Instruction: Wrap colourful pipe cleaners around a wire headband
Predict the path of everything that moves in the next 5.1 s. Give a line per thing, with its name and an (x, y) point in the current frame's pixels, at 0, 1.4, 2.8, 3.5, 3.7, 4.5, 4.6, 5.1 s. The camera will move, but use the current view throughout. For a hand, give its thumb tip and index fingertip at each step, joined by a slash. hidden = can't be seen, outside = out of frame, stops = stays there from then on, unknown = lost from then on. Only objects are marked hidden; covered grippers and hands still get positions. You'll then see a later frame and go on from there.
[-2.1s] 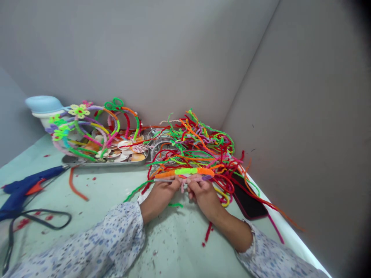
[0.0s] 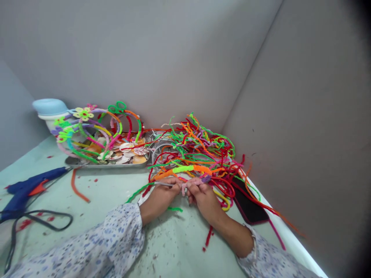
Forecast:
wire headband wrapped in orange, green, purple and pink pipe cleaners: (183, 169) (184, 170) (186, 175) (188, 168) (187, 171) (184, 178) (182, 179) (185, 182)
left hand: (181, 185)/(183, 194) (183, 187)/(184, 193) (185, 184)/(185, 188) (190, 184)/(188, 187) (190, 184)/(188, 188) (186, 183)/(184, 190) (185, 183)/(181, 190) (184, 183)/(186, 187)

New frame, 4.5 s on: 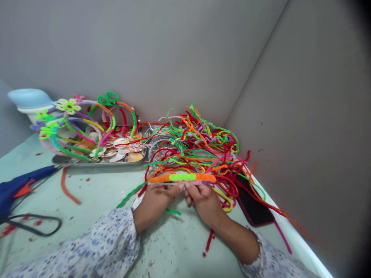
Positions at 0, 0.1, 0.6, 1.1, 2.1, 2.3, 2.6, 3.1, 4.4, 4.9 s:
left hand: (185, 185)/(183, 192) (184, 184)/(180, 192) (183, 184)/(185, 188) (181, 183)/(174, 197) (175, 191)/(177, 198) (173, 192)/(176, 200) (171, 194)/(175, 199) (180, 182)/(180, 193) (177, 185)/(180, 182) (178, 184)/(182, 184)

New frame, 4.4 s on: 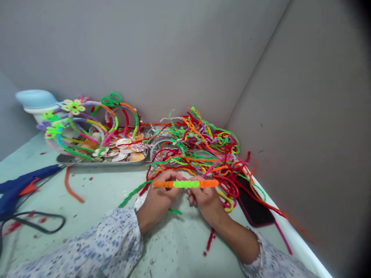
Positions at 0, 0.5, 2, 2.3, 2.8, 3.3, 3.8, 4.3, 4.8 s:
wire headband wrapped in orange, green, purple and pink pipe cleaners: (186, 184) (185, 181) (185, 179) (183, 175) stops
left hand: (178, 184)/(182, 181) (179, 183)/(184, 184) (180, 182)/(180, 187) (181, 181)/(184, 188) (182, 182)/(184, 189) (181, 182)/(186, 187) (180, 183)/(184, 191) stops

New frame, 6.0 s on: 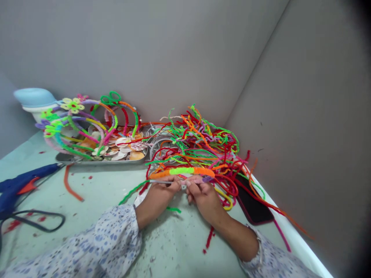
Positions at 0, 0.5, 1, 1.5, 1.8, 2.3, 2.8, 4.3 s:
wire headband wrapped in orange, green, purple and pink pipe cleaners: (181, 171) (180, 168) (182, 173) (184, 176) (185, 176) (183, 172) (190, 169) (187, 170)
left hand: (181, 181)/(181, 190) (182, 184)/(183, 192) (179, 181)/(180, 191) (180, 181)/(183, 189) (180, 181)/(183, 190) (182, 181)/(184, 192) (188, 184)/(189, 189) (189, 184)/(186, 187)

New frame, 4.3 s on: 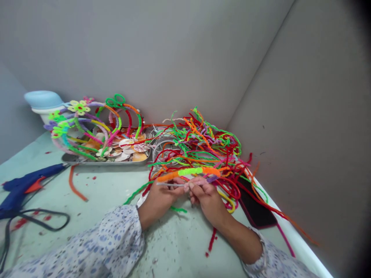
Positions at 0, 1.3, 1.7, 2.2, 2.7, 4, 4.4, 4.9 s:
wire headband wrapped in orange, green, purple and pink pipe cleaners: (190, 171) (187, 173) (181, 182) (177, 182) (187, 193) (178, 189) (172, 189) (185, 179)
left hand: (191, 186)/(188, 189) (187, 183)/(189, 188) (182, 184)/(184, 193) (179, 188)/(182, 194) (184, 183)/(183, 191) (182, 182)/(177, 192) (181, 181)/(175, 192) (182, 181)/(184, 181)
right hand: (190, 183)/(189, 190) (190, 182)/(188, 190) (192, 187)/(191, 199) (190, 188)/(188, 199) (191, 184)/(189, 192) (190, 189)/(187, 191) (190, 192)/(185, 192) (193, 185)/(191, 195)

